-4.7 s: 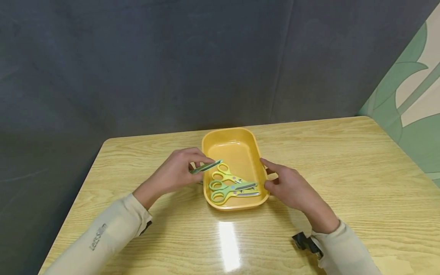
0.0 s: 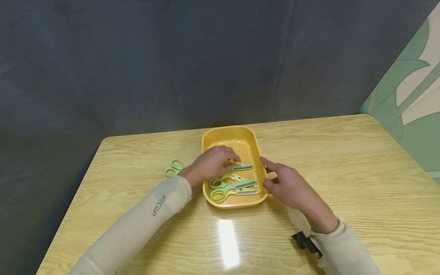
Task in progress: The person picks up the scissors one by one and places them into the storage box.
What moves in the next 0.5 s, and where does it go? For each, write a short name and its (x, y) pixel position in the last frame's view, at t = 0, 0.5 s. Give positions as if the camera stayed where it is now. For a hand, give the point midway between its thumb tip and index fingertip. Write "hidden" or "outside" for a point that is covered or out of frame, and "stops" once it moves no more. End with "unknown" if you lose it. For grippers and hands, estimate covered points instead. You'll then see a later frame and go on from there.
left hand: (242, 165) (229, 146)

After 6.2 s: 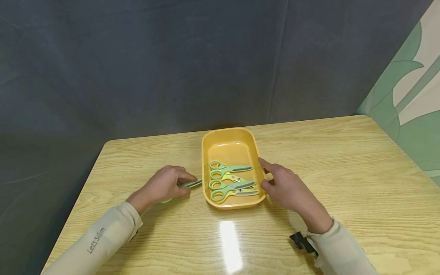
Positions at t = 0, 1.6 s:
green and yellow scissors: (183, 187) (185, 170)
left hand: (198, 185) (198, 170)

